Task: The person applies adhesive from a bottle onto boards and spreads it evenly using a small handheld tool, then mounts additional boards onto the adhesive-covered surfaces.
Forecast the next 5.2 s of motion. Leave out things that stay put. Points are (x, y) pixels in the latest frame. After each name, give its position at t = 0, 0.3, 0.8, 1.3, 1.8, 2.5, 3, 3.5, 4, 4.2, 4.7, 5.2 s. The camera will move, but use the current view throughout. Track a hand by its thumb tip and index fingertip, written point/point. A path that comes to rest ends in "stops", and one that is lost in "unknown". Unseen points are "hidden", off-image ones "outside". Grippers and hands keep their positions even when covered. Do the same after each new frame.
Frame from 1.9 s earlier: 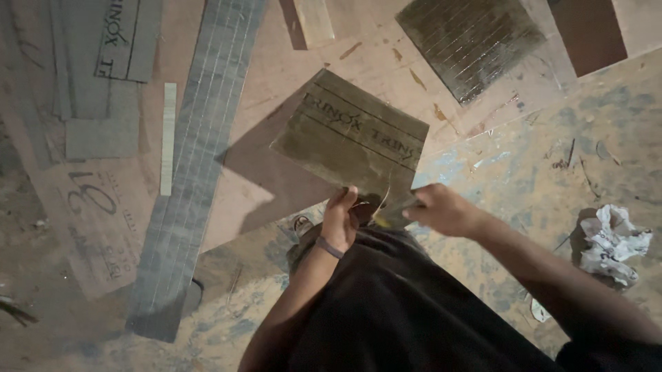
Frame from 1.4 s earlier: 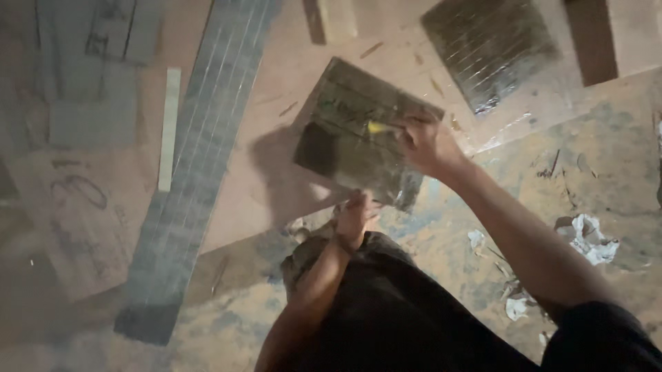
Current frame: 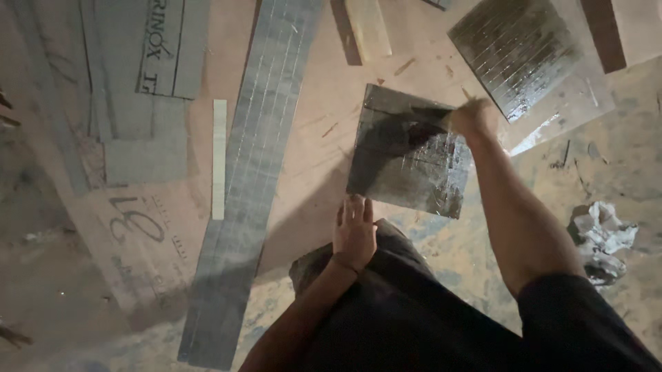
small flat glue spreader: (451, 121) (425, 115) (409, 106) (382, 125) (439, 127) (379, 87) (371, 114) (378, 99) (370, 177) (402, 144) (406, 151) (419, 151)
left hand: (376, 228)/(366, 199) (377, 230)/(367, 202) (373, 233)/(369, 207) (365, 236)/(364, 213) (367, 231)/(363, 217) (366, 230)/(364, 217) (367, 234)/(362, 222) (368, 231)/(363, 220) (364, 236)/(363, 220) (362, 241)/(360, 217) (369, 233)/(363, 211) (390, 230)/(377, 204)
right hand: (460, 107)/(469, 110) (441, 108)/(448, 112) (411, 98)/(412, 110) (381, 153)/(379, 138) (447, 118)/(448, 126) (383, 79)/(386, 85) (383, 142)/(370, 124) (391, 114)/(385, 111) (379, 186)/(372, 174) (410, 152)/(396, 140) (426, 161)/(412, 152) (442, 158)/(422, 151)

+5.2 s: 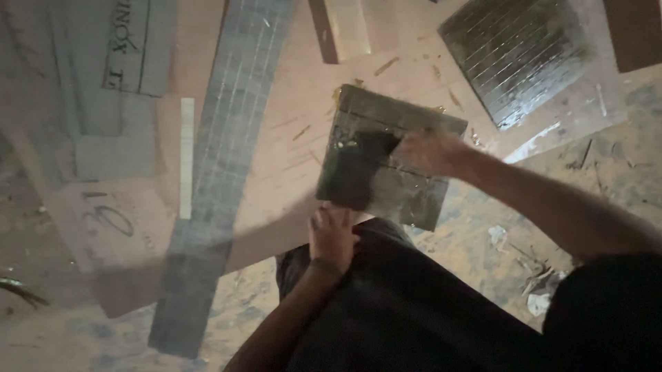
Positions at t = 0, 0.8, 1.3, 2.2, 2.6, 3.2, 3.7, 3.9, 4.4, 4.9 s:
small flat glue spreader: (397, 153) (405, 126) (422, 122) (440, 154) (376, 132) (339, 152) hidden hidden hidden (328, 186)
left hand: (357, 235)/(346, 208) (359, 237)/(345, 206) (359, 235)/(346, 204) (359, 237)/(344, 204) (351, 234)/(343, 210) (333, 240)/(336, 211) (357, 230)/(360, 204) (357, 234)/(359, 210) (331, 246)/(329, 223) (310, 261)/(303, 237)
right hand: (420, 162)/(401, 153) (433, 131)/(416, 133) (446, 120)/(436, 122) (446, 165)/(444, 163) (381, 138)/(386, 140) (349, 156)/(349, 151) (485, 233)/(489, 228) (476, 211)/(479, 208) (418, 168)/(422, 169) (343, 174)/(340, 158)

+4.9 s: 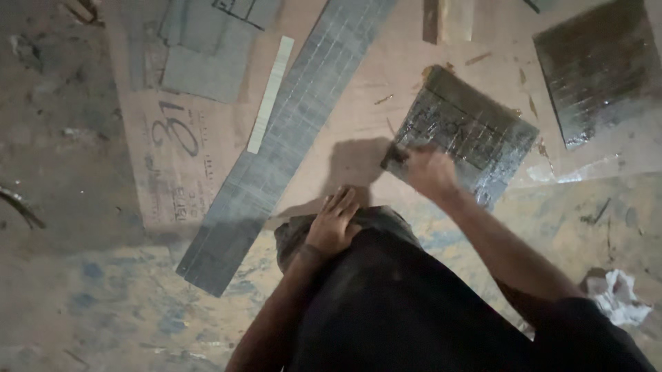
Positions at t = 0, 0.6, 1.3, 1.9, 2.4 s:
small flat glue spreader: (397, 158) (427, 178) (434, 194) (459, 205) (472, 202)
left hand: (358, 228)/(357, 203) (376, 205)/(379, 183) stops
right hand: (417, 149)/(417, 134) (444, 181)/(433, 168) (447, 210)/(431, 201) (479, 221)/(463, 206) (494, 204)/(478, 195)

